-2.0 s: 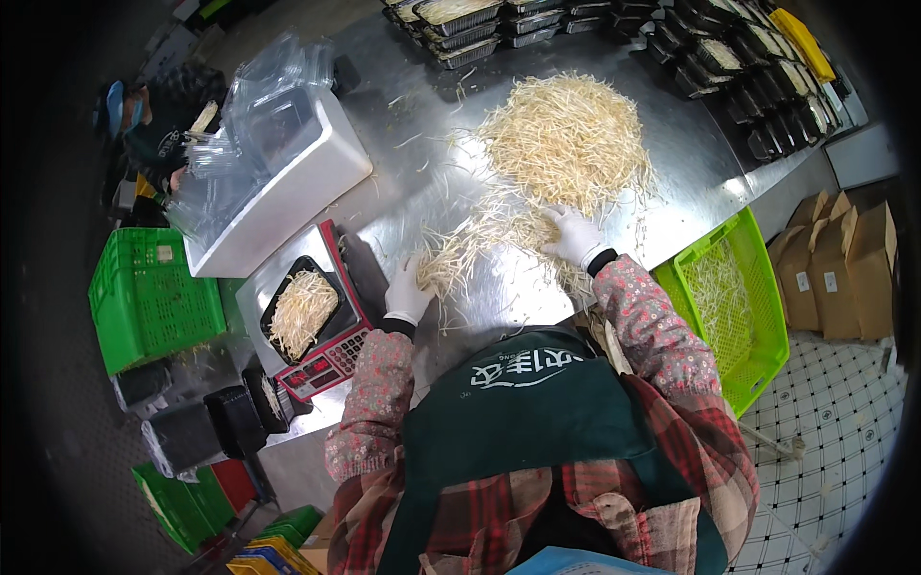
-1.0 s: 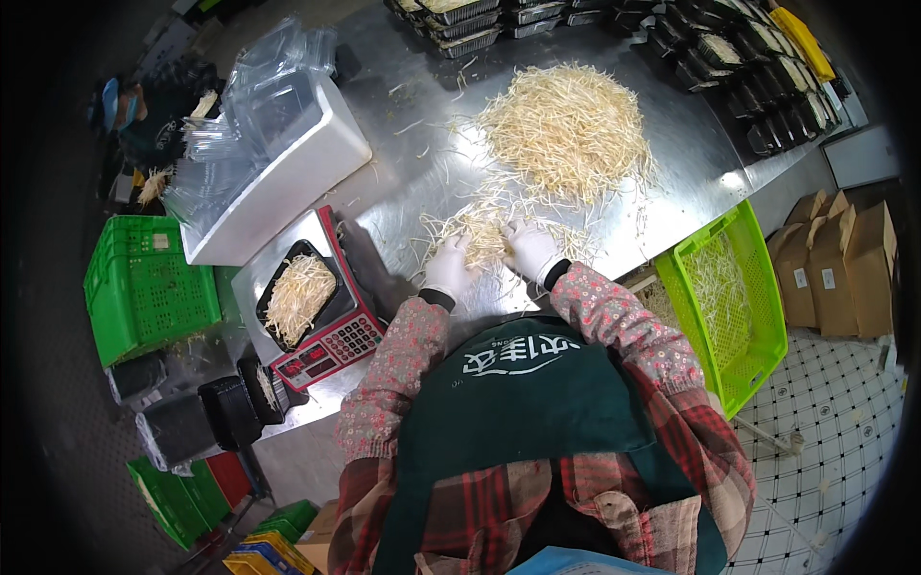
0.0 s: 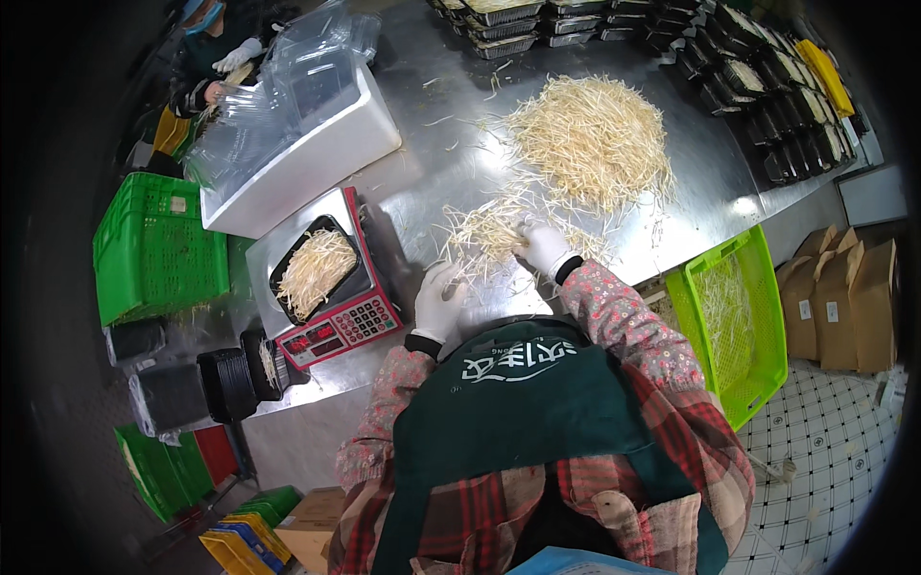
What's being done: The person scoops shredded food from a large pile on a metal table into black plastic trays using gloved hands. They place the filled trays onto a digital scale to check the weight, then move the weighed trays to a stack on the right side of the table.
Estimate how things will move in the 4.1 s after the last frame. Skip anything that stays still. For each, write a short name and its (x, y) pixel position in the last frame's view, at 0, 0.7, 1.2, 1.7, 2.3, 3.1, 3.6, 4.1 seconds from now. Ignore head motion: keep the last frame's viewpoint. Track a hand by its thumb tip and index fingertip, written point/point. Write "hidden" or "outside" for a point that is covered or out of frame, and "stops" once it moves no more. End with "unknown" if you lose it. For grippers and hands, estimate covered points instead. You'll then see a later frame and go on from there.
bunch of pale sprouts: (491, 234) (485, 229) (305, 268) (309, 275) (313, 273) (319, 270) stops
left hand: (461, 287)/(455, 269) (438, 326)/(435, 306) (272, 355)/(261, 341) (258, 329)/(244, 319) (331, 293)/(282, 263) (342, 299)/(291, 257) (340, 290)/(299, 252) (344, 279)/(318, 246)
right hand: (513, 254)/(516, 227) (498, 222)/(502, 212) (322, 250)/(303, 232) (320, 251)/(303, 209) (332, 265)/(312, 227) (340, 244)/(330, 208) (325, 252)/(319, 227) (312, 283)/(306, 242)

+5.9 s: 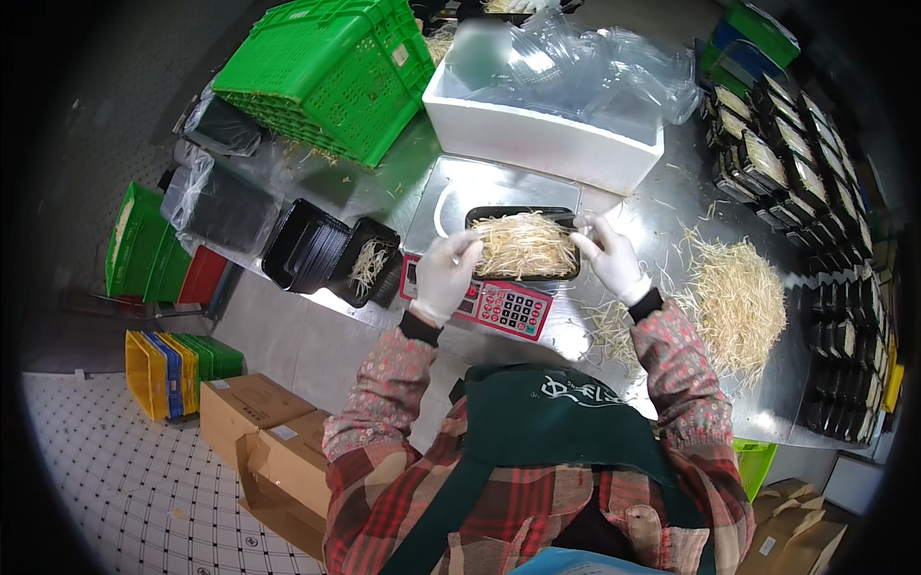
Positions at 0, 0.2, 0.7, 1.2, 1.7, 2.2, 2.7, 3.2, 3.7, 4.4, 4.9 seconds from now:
black plastic tray: (522, 243) (520, 238) (518, 242) (517, 243) (518, 232) (516, 231) (518, 237) (573, 244) (763, 324) (854, 340) (854, 340)
black plastic tray: (366, 262) (366, 262) (366, 262) (366, 262) (366, 262) (366, 262) (365, 260) (443, 201) (498, 214) (521, 219) (489, 215)
clear plastic lid: (525, 234) (520, 235) (519, 239) (518, 241) (519, 230) (514, 227) (518, 235) (577, 243) (767, 326) (857, 340) (857, 340)
bunch of pale sprouts: (522, 243) (520, 238) (518, 243) (517, 244) (518, 232) (492, 238) (518, 237) (579, 245) (769, 328) (862, 343) (862, 343)
left hand: (479, 248)/(477, 234) (472, 207)/(467, 196) (472, 217)/(475, 214) (468, 252)/(459, 247) (473, 257)/(473, 266) (521, 261)/(538, 275) (390, 277)/(366, 262) (449, 246)/(458, 235) (543, 236)/(542, 214) (647, 260)/(649, 254) (633, 323)/(643, 284)
right hand: (574, 239)/(580, 225) (562, 212)/(571, 208) (558, 210)/(559, 213) (566, 256)/(572, 253) (568, 261)/(579, 274) (472, 206)/(494, 201) (551, 215)/(550, 204) (613, 259)/(607, 244) (756, 355)/(755, 348) (838, 345)/(834, 339) (779, 375)/(778, 369)

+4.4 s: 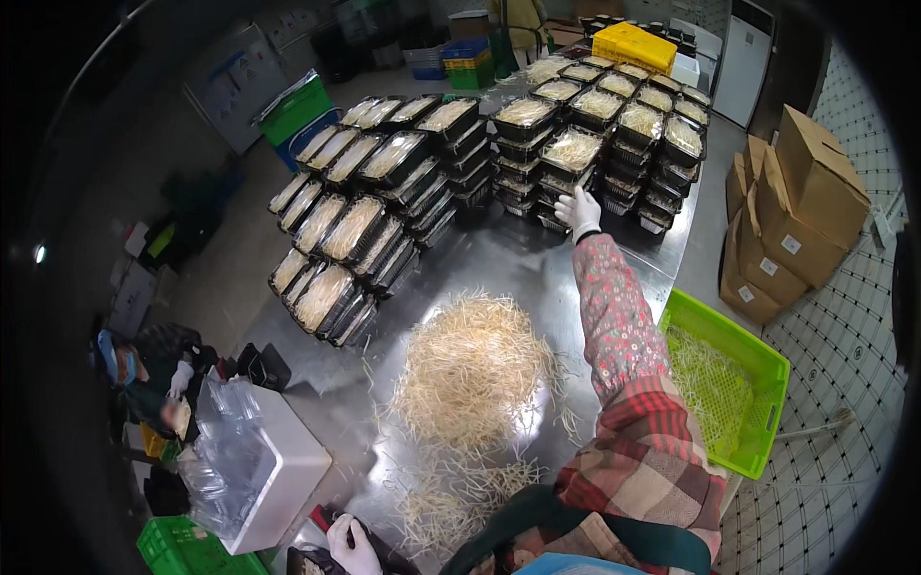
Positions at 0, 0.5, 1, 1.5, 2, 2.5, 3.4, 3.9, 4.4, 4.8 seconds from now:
bunch of pale sprouts: (446, 510) (446, 510) (446, 510) (446, 510) (446, 510) (446, 510) (438, 508) (443, 487) stops
left hand: (353, 524)/(349, 519) (421, 531)/(390, 512) (459, 564)/(419, 537) (462, 561)/(420, 533) (462, 561)/(420, 536) (463, 560)/(423, 535) (444, 540)/(402, 511) (426, 526)/(422, 521) (364, 571)/(346, 567) outside
right hand: (578, 185)/(572, 189) (584, 307)/(579, 304) (546, 423)/(549, 394) (529, 483)/(532, 448) (537, 458)/(540, 454) (537, 492)/(542, 446) (483, 515)/(433, 493) (460, 469)/(452, 461) (467, 495)/(444, 456) (454, 494)/(444, 480)

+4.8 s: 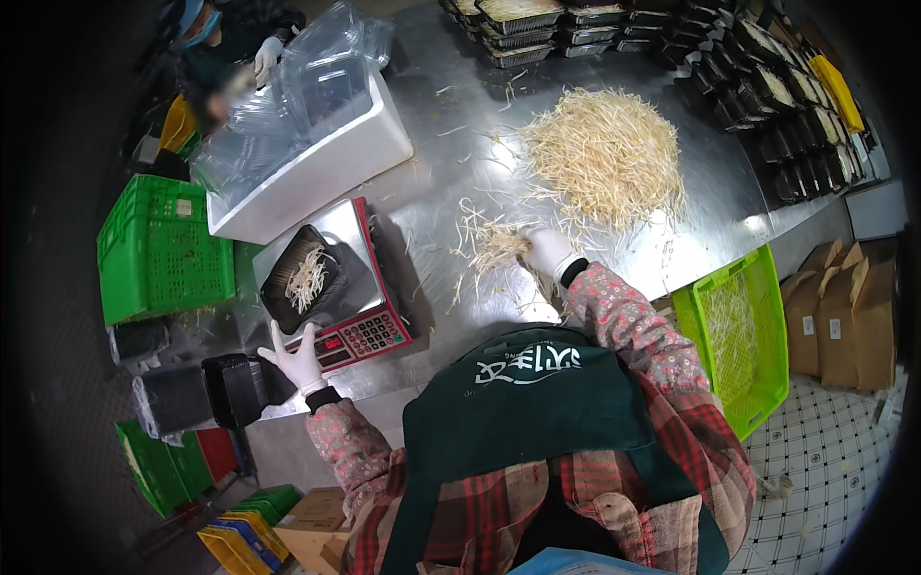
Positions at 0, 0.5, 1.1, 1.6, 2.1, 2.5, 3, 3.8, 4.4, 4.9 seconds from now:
black plastic tray: (301, 279) (345, 254) (317, 269) stops
bunch of pale sprouts: (501, 244) (537, 151) (329, 266) (324, 276) stops
bunch of pale sprouts: hidden hidden hidden hidden (562, 240) (519, 260) (510, 278) (512, 284) (499, 277) (501, 274)
left hand: (308, 326)/(271, 320) (339, 310)/(330, 302) (321, 312)/(314, 312) (297, 335)/(286, 324) (507, 294)/(507, 265) (494, 308)/(497, 280) (477, 299)/(478, 283) (495, 297)/(499, 273) (469, 301)/(468, 273) (481, 289)/(476, 256)
right hand: (520, 254)/(517, 234) (538, 176)/(536, 143) (550, 236)/(563, 212) (581, 202)/(587, 172) (596, 214)/(601, 198) (529, 310)/(516, 286) (581, 204)/(591, 185) (541, 297)/(529, 290) (653, 355)/(648, 341) (537, 312)/(528, 295)

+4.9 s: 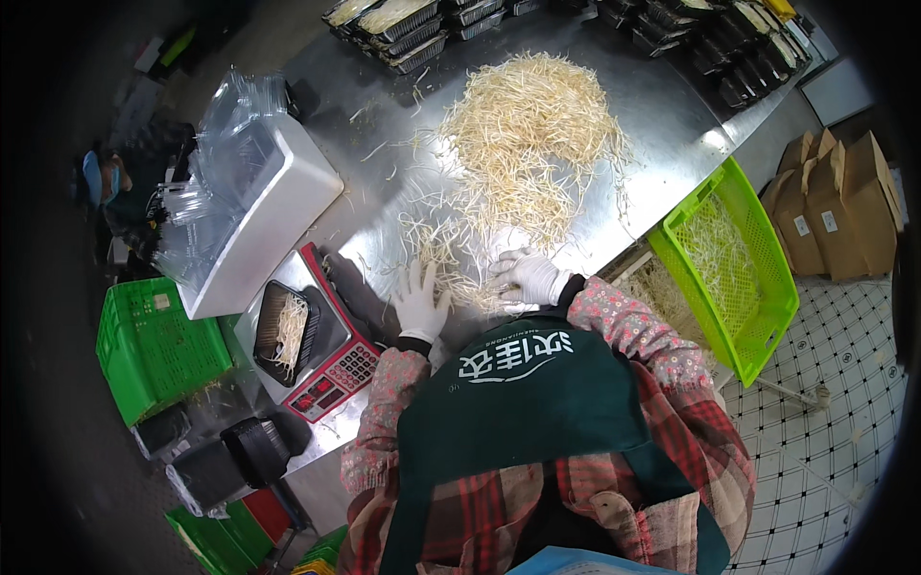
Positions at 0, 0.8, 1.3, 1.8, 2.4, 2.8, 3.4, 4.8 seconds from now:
bunch of pale sprouts: (460, 273) (454, 265) (454, 265) (459, 264) (449, 271) (451, 266) (451, 266) (435, 267)
left hand: (447, 294)/(431, 264) (445, 302)/(429, 275) (424, 302)/(410, 282) (455, 306)/(449, 277) (439, 299)/(425, 277) (420, 307)/(408, 288) (443, 298)/(435, 274) (425, 311)/(414, 290)
right hand: (507, 300)/(493, 286) (545, 230)/(542, 205) (519, 230)/(513, 212) (483, 259)/(471, 244) (455, 266)/(445, 260) (549, 257)/(551, 255) (501, 249)/(506, 248) (476, 295)/(457, 275)

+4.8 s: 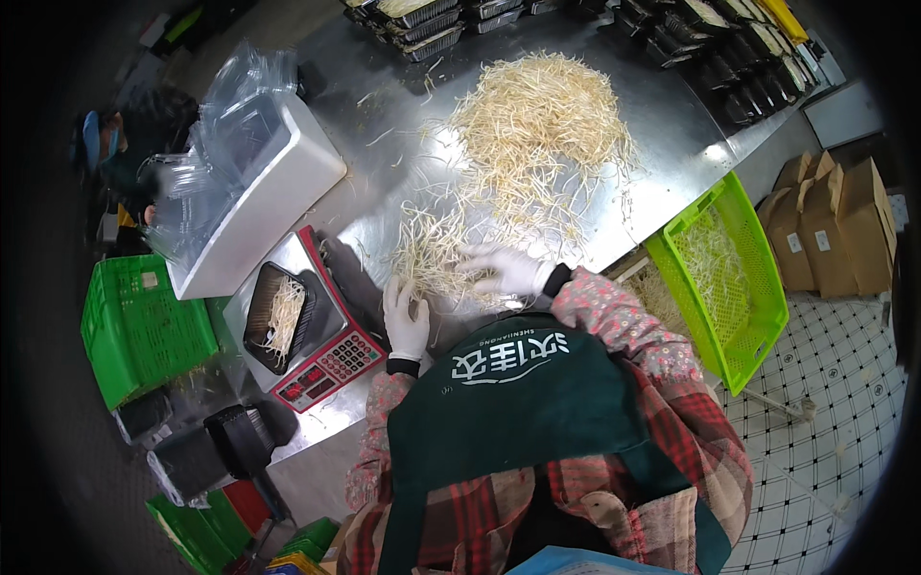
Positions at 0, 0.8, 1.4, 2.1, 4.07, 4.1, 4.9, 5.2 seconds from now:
left hand: (422, 303)/(412, 281) (444, 251)/(441, 238) (409, 268)/(406, 256) (422, 269)/(417, 254) (415, 286)/(405, 268) (417, 287)/(407, 269) (415, 302)/(407, 287) (429, 318)/(420, 299)
right hand: (477, 289)/(458, 269) (598, 227)/(593, 222) (518, 237)/(523, 236) (578, 232)/(581, 230) (502, 175)/(508, 148) (498, 175)/(504, 145) (561, 204)/(555, 191) (585, 208)/(583, 188)

